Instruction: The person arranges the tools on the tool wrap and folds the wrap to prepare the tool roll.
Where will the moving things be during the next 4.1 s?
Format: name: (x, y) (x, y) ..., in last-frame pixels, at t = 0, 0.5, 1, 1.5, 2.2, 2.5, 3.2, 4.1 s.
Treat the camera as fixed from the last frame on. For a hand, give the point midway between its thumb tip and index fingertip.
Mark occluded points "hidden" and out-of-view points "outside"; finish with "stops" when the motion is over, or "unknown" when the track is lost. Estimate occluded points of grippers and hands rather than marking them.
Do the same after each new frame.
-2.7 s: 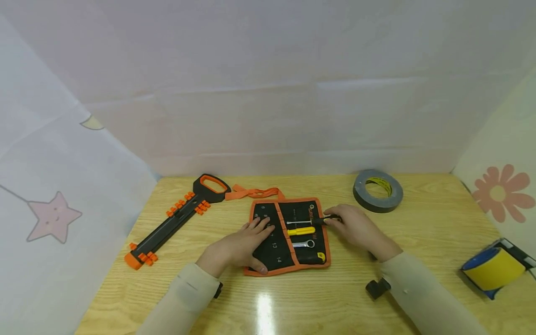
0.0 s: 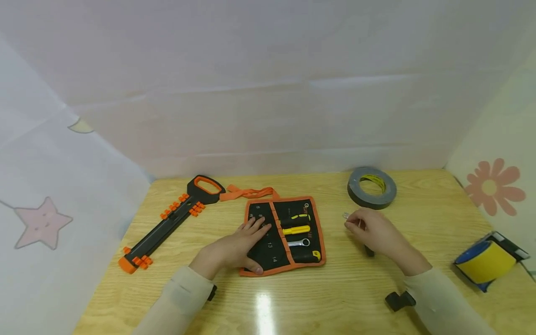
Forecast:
small black screwdriver: (368, 249) (368, 249) (364, 236) (360, 232) (351, 223) (346, 221) (327, 214) (309, 209)
right hand: (338, 226) (360, 236) (360, 247) (359, 246) (350, 235) (344, 229) (330, 218) (308, 210)

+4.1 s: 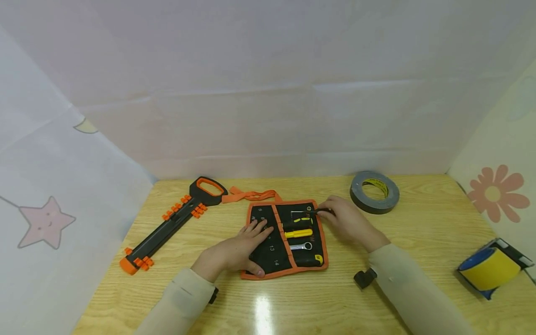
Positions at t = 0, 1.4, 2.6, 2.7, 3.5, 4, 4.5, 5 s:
small black screwdriver: (312, 212) (295, 215) (287, 216) stops
right hand: (311, 213) (291, 212) (284, 213) (286, 213) (310, 216) (324, 218) (336, 226) (351, 235)

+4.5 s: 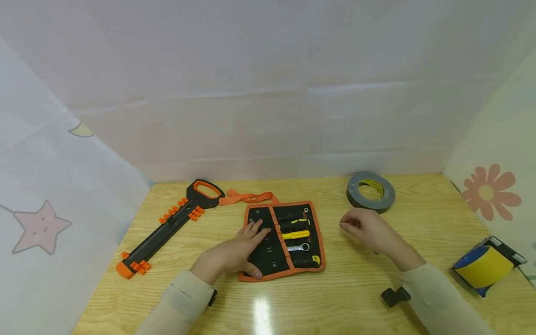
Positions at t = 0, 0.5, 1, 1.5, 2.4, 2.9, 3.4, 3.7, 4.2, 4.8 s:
small silver wrench: hidden (354, 229) (354, 229) (358, 232) (354, 223) (342, 219) (328, 214) (321, 213) (309, 210) (298, 211)
right hand: (333, 226) (348, 235) (358, 241) (364, 246) (358, 234) (346, 227) (333, 220) (327, 217) (313, 214) (302, 212)

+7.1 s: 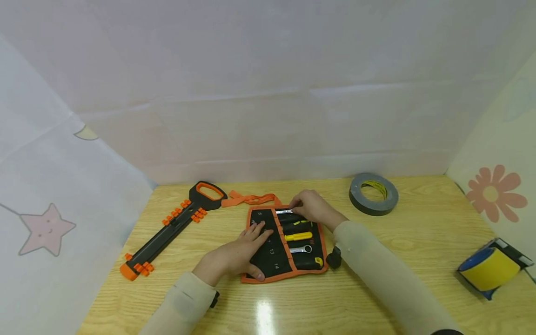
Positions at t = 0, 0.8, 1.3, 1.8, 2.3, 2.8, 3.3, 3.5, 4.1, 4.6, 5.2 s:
black tool wrap with orange trim: (284, 243) (284, 243) (284, 243) (284, 243) (284, 241) (285, 237) (285, 235) stops
left hand: (263, 254) (262, 254) (255, 250) (251, 278) (249, 271) (249, 258) (249, 250) (250, 249) (250, 247) (254, 257) (250, 251)
right hand: (283, 210) (288, 209) (304, 224) (309, 257) (306, 266) (308, 256) (306, 250) (305, 250) (304, 251) (302, 247) (303, 241)

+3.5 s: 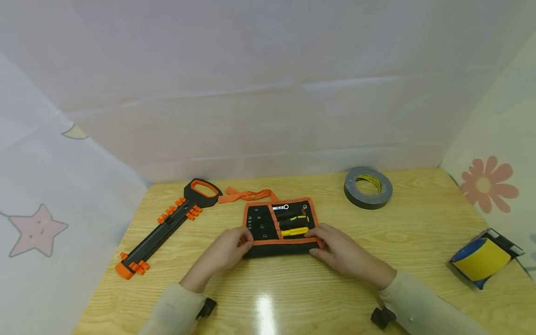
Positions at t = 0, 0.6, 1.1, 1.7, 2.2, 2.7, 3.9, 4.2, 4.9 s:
black tool wrap with orange trim: (281, 230) (280, 229) (280, 229) (279, 227) (279, 224) (279, 221) (277, 218) stops
left hand: (245, 246) (245, 244) (250, 253) (245, 247) (245, 242) (244, 233) (243, 217) (243, 216) (246, 215)
right hand: (301, 245) (299, 247) (297, 242) (298, 236) (298, 233) (299, 228) (297, 218) (296, 215) (295, 211)

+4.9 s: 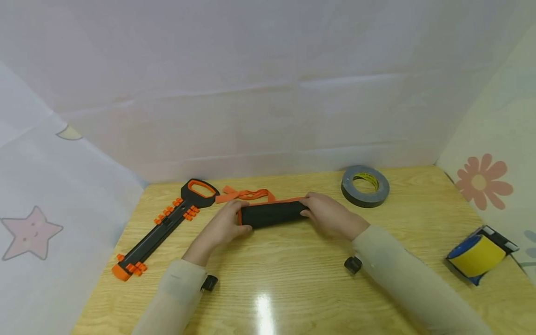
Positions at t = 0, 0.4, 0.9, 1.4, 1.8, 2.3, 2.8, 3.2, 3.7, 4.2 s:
black tool wrap with orange trim: (273, 214) (274, 211) (274, 208) (279, 206) (282, 205) (286, 203) (289, 202) (291, 203) (291, 203) hidden
left hand: (244, 214) (245, 212) (246, 210) (249, 205) (252, 203) (257, 199) (265, 199) stops
right hand: (293, 210) (291, 203) (291, 198) (294, 195) (294, 200) (298, 201) stops

